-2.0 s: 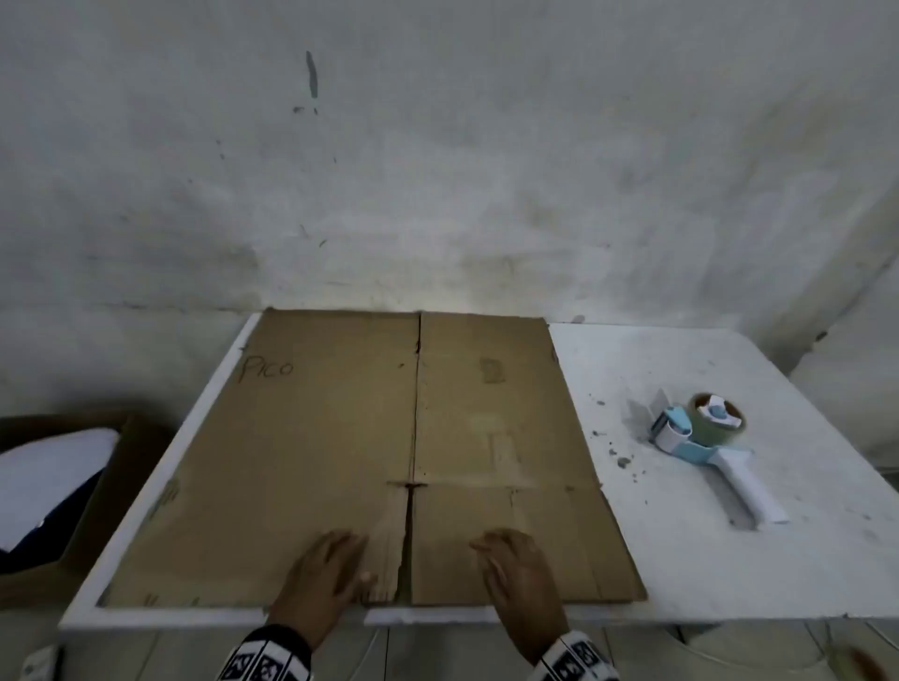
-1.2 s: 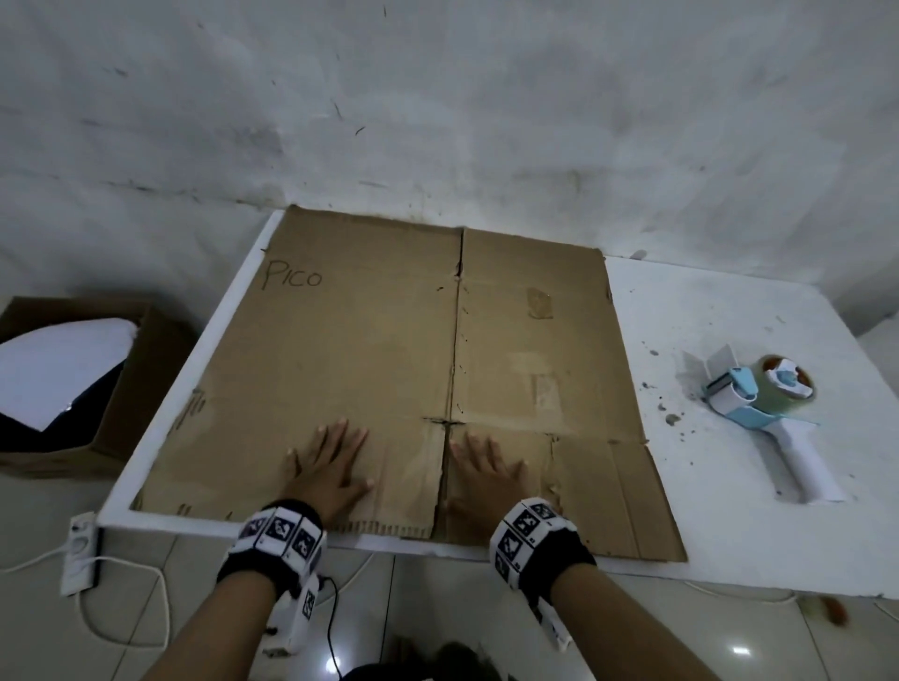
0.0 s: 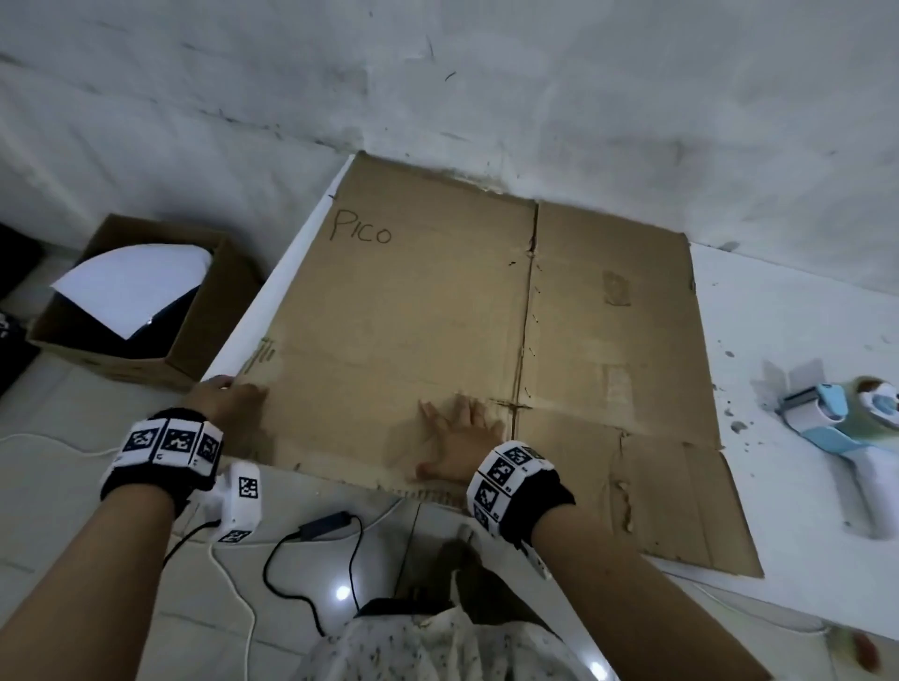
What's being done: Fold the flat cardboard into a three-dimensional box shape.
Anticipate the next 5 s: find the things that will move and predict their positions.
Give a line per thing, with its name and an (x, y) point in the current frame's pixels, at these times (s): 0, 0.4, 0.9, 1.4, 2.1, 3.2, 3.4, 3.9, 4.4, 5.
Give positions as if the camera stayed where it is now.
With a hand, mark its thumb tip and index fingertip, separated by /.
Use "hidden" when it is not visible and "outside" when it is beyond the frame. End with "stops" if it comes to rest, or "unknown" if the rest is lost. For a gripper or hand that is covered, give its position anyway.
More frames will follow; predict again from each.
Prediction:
brown cardboard box: (485, 358) (485, 363) (500, 343) (502, 340) (519, 329) (623, 118) (638, 97) (560, 231) (550, 222) (557, 245)
left hand: (257, 392)/(242, 395) (212, 381)/(204, 378) (414, 409)/(407, 395) (468, 386)/(464, 368) (460, 398)/(452, 384) outside outside (580, 64)/(592, 1) (576, 44)/outside (596, 17)/outside
right hand: (411, 478)/(423, 404) (390, 464)/(377, 412) (444, 405)/(441, 396) (508, 455)/(530, 396) (592, 491)/(583, 468) outside outside (849, 99)/(867, 36) (749, 188)/(855, 19) (807, 242)/(830, 230)

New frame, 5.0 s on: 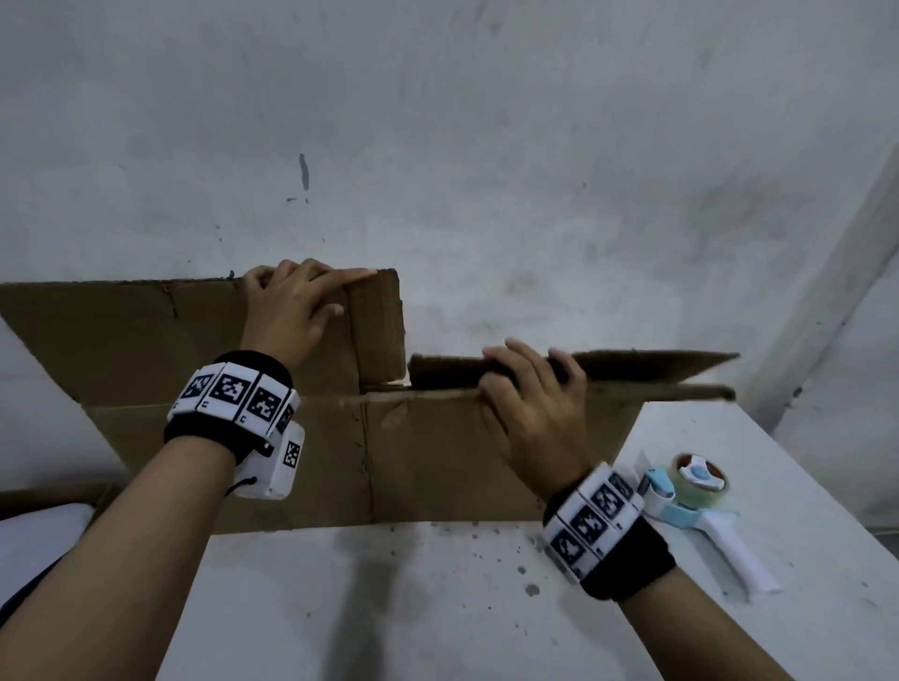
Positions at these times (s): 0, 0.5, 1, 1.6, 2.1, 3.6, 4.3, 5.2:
brown cardboard box: (365, 421) (361, 420) (359, 407) (365, 401) (358, 413) (392, 444) (396, 444) (323, 454)
left hand: (335, 297)/(364, 261) (324, 306)/(366, 270) (318, 304)/(356, 257) (315, 316)/(357, 269) (318, 309)/(357, 255) (334, 461)/(302, 380) (255, 375)/(260, 372) (121, 421)/(114, 448)
right hand: (481, 387)/(481, 380) (471, 399)/(480, 353) (519, 391)/(494, 273) (498, 356)/(484, 268) (420, 372)/(425, 343) (397, 389)/(374, 366) (353, 422)/(349, 374) (389, 444)/(381, 436)

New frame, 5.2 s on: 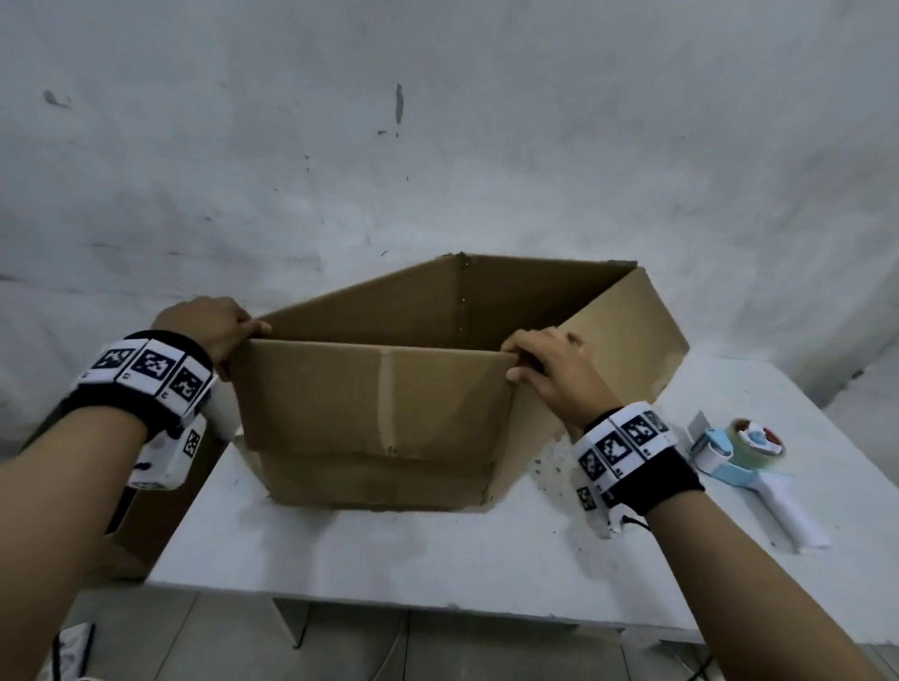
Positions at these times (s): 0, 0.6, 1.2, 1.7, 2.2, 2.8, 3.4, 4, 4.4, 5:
brown cardboard box: (442, 372) (486, 401) (509, 415) (501, 404) (531, 405) (552, 425) (554, 406) (529, 397) (527, 389) (542, 383)
left hand: (267, 324)/(257, 349) (350, 350)/(334, 358) (386, 366)/(370, 363) (386, 345)/(385, 328) (476, 408)/(440, 409) (466, 487)/(438, 446) (578, 441)/(532, 370) (559, 422)/(520, 395) (574, 404)/(545, 401) (550, 394)/(486, 385)
right hand: (506, 368)/(498, 361) (597, 385)/(610, 394) (662, 396)/(649, 366) (654, 381)/(646, 362) (623, 438)/(613, 392) (637, 480)/(626, 429) (644, 402)/(645, 365) (642, 443)/(619, 399) (671, 381)/(642, 372) (600, 314)/(588, 320)

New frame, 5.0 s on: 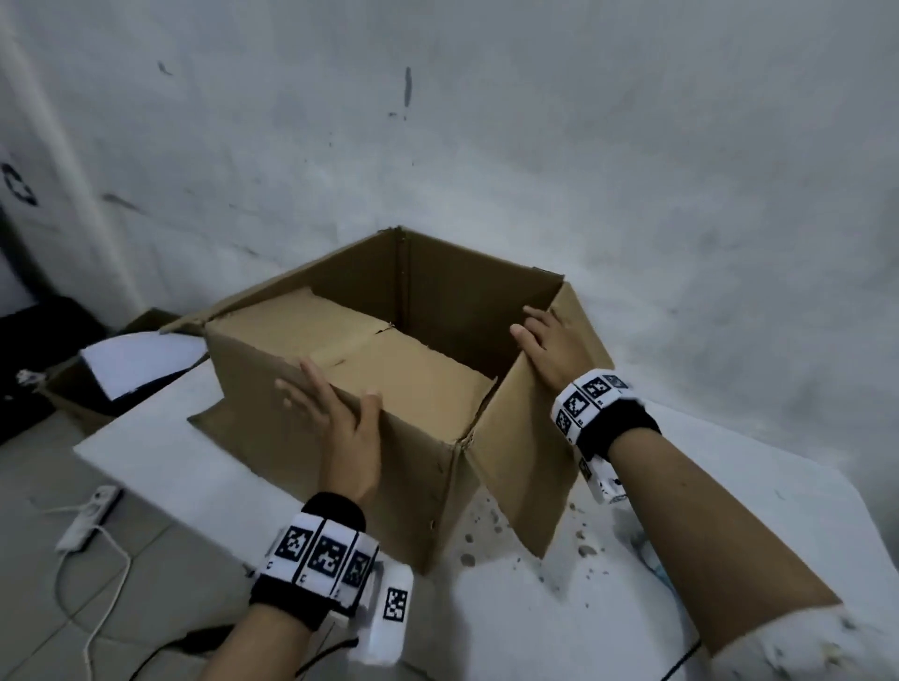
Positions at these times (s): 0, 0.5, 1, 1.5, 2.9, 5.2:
brown cardboard box: (400, 379) (418, 387) (395, 380) (393, 393) (408, 381) (454, 409)
left hand: (373, 387)/(303, 356) (291, 357)/(249, 311) (312, 352)/(263, 320) (263, 335)/(265, 298) (330, 327)/(335, 287) unknown
right hand: (515, 328)/(517, 335) (513, 345)/(516, 340) (557, 316)/(553, 315) (556, 347)/(580, 339) (490, 417)/(512, 384) (614, 292)/(604, 293)

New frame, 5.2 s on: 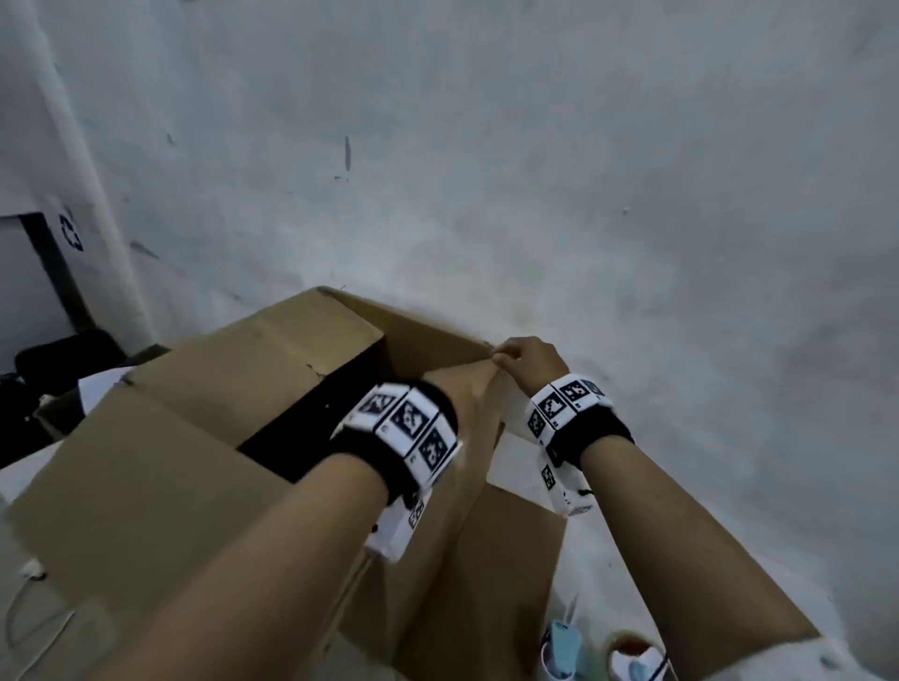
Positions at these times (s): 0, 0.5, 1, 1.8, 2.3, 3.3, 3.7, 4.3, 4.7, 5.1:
brown cardboard box: (302, 470) (302, 451) (296, 455) (300, 473) (308, 485) (329, 442) stops
right hand: (495, 355)/(491, 356) (493, 348)/(521, 322) (465, 370)/(443, 357) (372, 543)/(376, 463) (328, 555)/(325, 537) (408, 434)/(445, 396) (412, 436)/(438, 402) (395, 595)/(416, 541) outside outside

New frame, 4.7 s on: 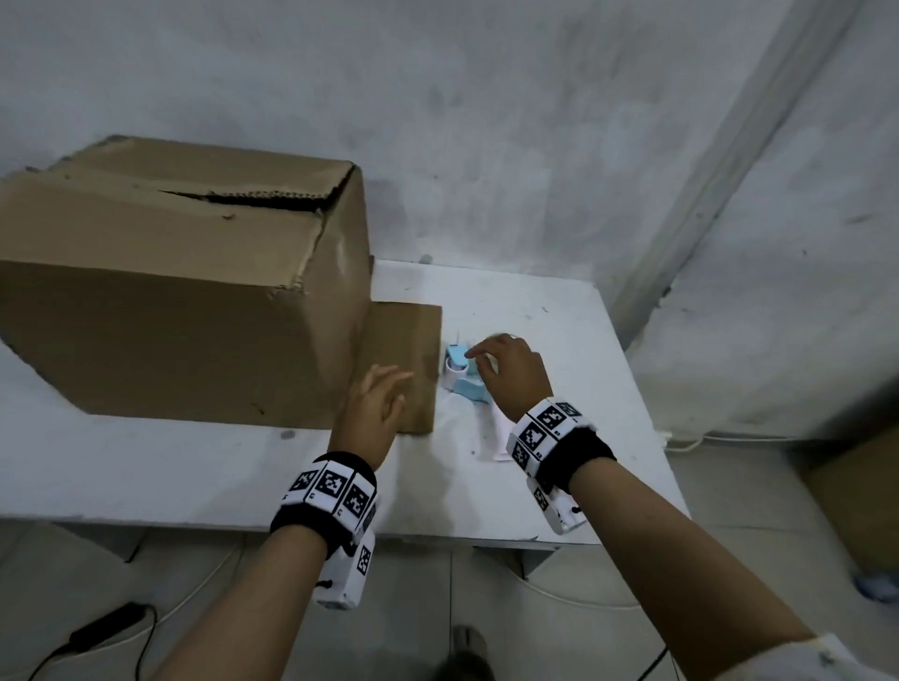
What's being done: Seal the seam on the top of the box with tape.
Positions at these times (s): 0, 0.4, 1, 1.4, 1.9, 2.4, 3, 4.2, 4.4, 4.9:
blue and white tape dispenser: (473, 379) (473, 379) (488, 365) (502, 310) (526, 247) (522, 236) (485, 214) (102, 27) (127, 66) (140, 117)
left hand: (392, 394)/(407, 372) (432, 419)/(427, 404) (468, 450)/(423, 430) (450, 361)/(441, 365) (469, 250)/(470, 243) (456, 262)/(466, 253) (397, 239)/(422, 246) outside outside outside
right hand: (477, 354)/(463, 356) (499, 393)/(525, 374) (501, 405)/(513, 391) (510, 351)/(521, 356) (527, 294)/(535, 274) (521, 285)/(539, 285) (479, 273)/(504, 281) (143, 105)/(148, 84) (176, 123)/(166, 93) (187, 166)/(158, 133)

